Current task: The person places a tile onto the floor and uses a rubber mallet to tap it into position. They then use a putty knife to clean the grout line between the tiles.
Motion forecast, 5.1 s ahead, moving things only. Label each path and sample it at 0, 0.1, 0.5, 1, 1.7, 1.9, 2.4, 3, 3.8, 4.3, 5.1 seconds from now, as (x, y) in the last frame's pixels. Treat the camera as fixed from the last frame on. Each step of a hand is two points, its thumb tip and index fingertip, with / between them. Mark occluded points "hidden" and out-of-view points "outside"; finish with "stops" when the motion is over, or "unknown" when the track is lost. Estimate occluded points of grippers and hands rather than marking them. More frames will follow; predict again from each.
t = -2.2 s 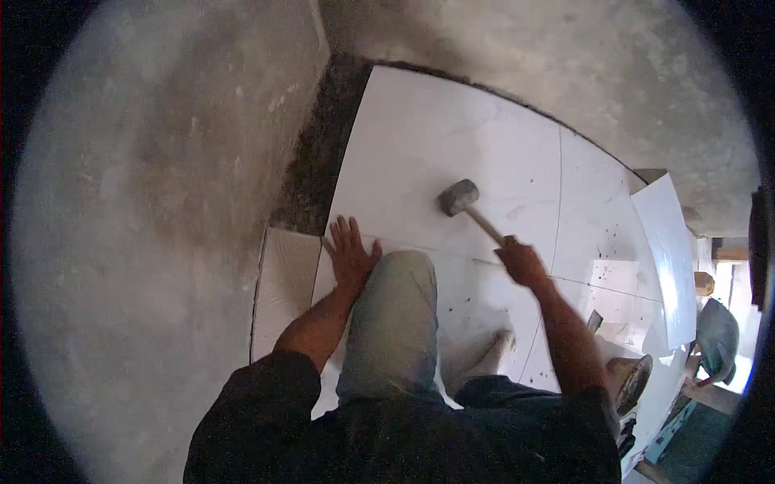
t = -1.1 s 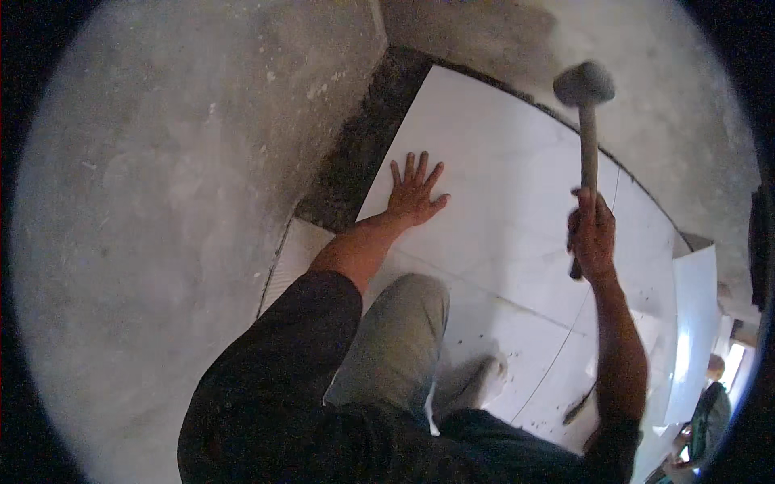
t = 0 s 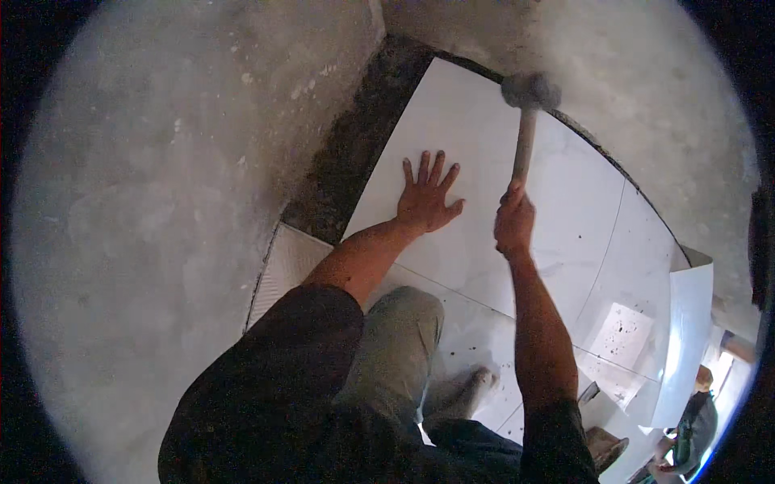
rubber mallet with wooden handle: (528, 115) (500, 147) (531, 168) (495, 174) (599, 225) (623, 332) (623, 312) (519, 234) (601, 383) (575, 399) (576, 395)
left hand: (462, 201)/(454, 162) (458, 222)/(454, 182) (452, 275)/(457, 227) unknown
right hand: (512, 185)/(504, 204) (509, 193)/(503, 215) (504, 227)/(495, 249) (502, 234)/(495, 256) (600, 306)/(597, 313) (604, 384)/(599, 393) (591, 358)/(573, 368) (502, 282)/(505, 280) (565, 404)/(562, 410) (539, 421)/(535, 428) (541, 419)/(539, 425)

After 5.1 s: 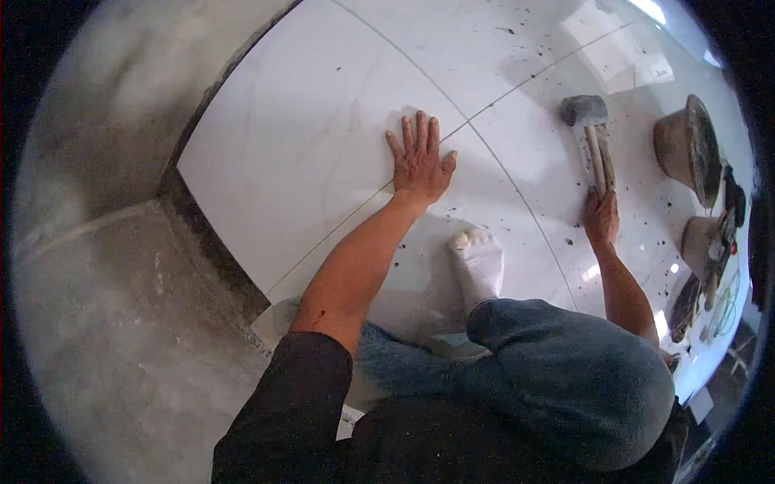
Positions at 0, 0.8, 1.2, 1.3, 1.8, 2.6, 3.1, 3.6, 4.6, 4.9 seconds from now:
left hand: (453, 154)/(431, 119) (423, 331)/(410, 323) (454, 344)/(450, 338) (451, 332)/(443, 327) (278, 285)/(277, 290) (274, 282)/(268, 281) (265, 206)/(237, 197) (201, 153)/(184, 157) (561, 254)/(564, 230) (416, 178)/(389, 152)
right hand: (595, 190)/(604, 195) (577, 192)/(599, 181) (469, 161)/(472, 126) (478, 135)/(485, 104) (498, 136)/(498, 109) (499, 138)/(498, 111) (504, 146)/(506, 118) (512, 151)/(509, 115) (567, 218)/(570, 201) (527, 186)/(532, 166)

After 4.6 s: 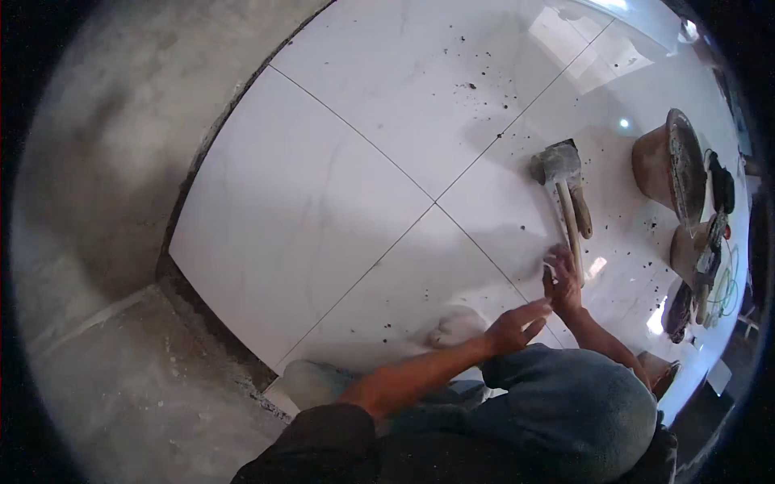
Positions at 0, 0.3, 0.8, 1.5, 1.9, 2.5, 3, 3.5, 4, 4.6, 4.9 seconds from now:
rubber mallet with wooden handle: (562, 186) (562, 186) (562, 186) (562, 186) (562, 186) (562, 186) (562, 186) (559, 172) (382, 282) (301, 242) (290, 220)
left hand: (538, 314)/(541, 289) (394, 259)/(364, 239) (510, 345)/(509, 332) (462, 240)/(445, 204) (517, 351)/(522, 346) (380, 409)/(379, 393) (270, 341)/(251, 337) (362, 277)/(319, 249) (361, 287)/(326, 251) (347, 275)/(311, 248) (341, 271)/(302, 246)
right hand: (545, 271)/(546, 254) (501, 252)/(505, 233) (506, 275)/(512, 272) (560, 190)/(572, 169) (573, 213)/(590, 205) (565, 207)/(583, 198) (507, 208)/(518, 179) (556, 197)/(563, 185) (403, 263)/(403, 232) (327, 225)/(343, 194) (318, 207)/(339, 177)

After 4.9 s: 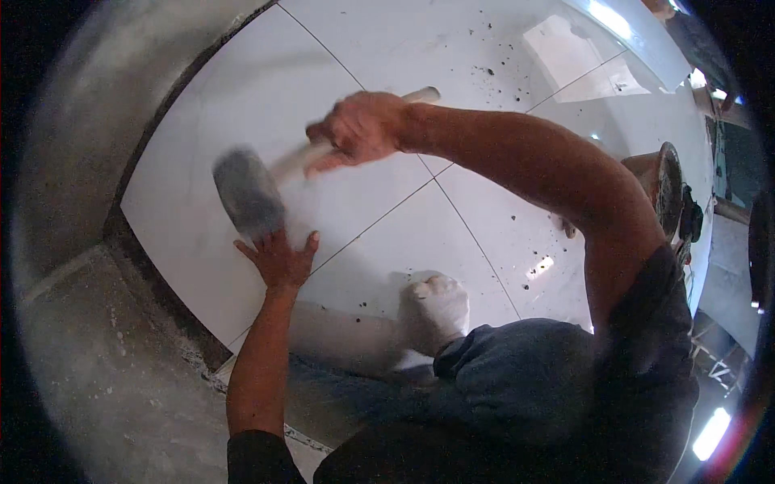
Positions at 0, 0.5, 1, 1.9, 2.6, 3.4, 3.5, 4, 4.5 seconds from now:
rubber mallet with wooden handle: (281, 171) (279, 119) (267, 170) (231, 163) (251, 58) (225, 145) (213, 138) (208, 211) (223, 126)
right hand: (314, 161)/(338, 133) (309, 145)/(340, 125) (311, 177)/(334, 146) (281, 187)/(309, 166) (283, 90)/(315, 86) (252, 161)/(284, 156) (253, 162)/(285, 156) (248, 200)/(272, 175) (261, 139)/(296, 145)

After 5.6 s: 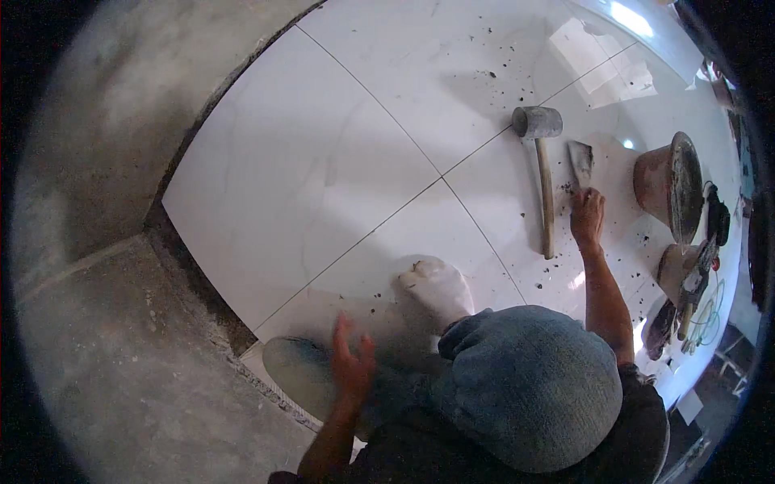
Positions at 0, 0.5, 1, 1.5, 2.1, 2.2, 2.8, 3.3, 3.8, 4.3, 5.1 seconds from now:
putty knife: (584, 179) (367, 70) (328, 54) (305, 32) (326, 38) (322, 35) (350, 29) (495, 40) stops
left hand: (365, 338)/(338, 318) (328, 273)/(296, 268) (334, 282)/(304, 276) (341, 285)/(309, 281) (342, 284)/(310, 280) (340, 282)/(308, 278) (336, 279)/(309, 274) (337, 282)/(308, 276) (336, 283)/(308, 279) (332, 278)/(301, 276) (262, 290)/(247, 304)
right hand: (575, 194)/(588, 186) (404, 94)/(406, 101) (359, 70)/(366, 82) (324, 42)/(334, 53) (340, 52)/(349, 57) (341, 54)/(347, 55) (350, 26)/(371, 36) (342, 126)/(324, 101) (306, 54)/(307, 31) (354, 19)/outside (492, 97)/(496, 76)

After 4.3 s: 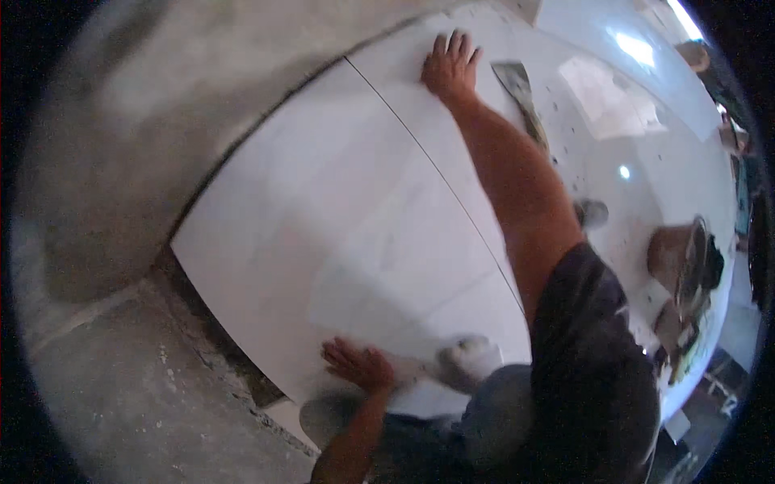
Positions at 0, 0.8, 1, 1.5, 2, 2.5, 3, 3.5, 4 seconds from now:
rubber mallet with wooden handle: (590, 217) (590, 217) (590, 217) (580, 220) (580, 223) (402, 263) (383, 263) (391, 124) (306, 223)
left hand: (370, 345)/(335, 339) (285, 343)/(267, 355) (267, 342)/(257, 355) (267, 352)/(259, 363) (357, 331)/(325, 312) (380, 331)/(350, 300) (378, 331)/(345, 300) (274, 295)/(242, 286) unknown
right hand: (411, 63)/(423, 37) (552, 186)/(559, 165) (606, 188)/(620, 177) (567, 265)/(578, 266) (566, 240)/(576, 245) (419, 287)/(419, 298) (397, 307)/(398, 311) (366, 217)/(366, 228) (323, 263)/(334, 255)

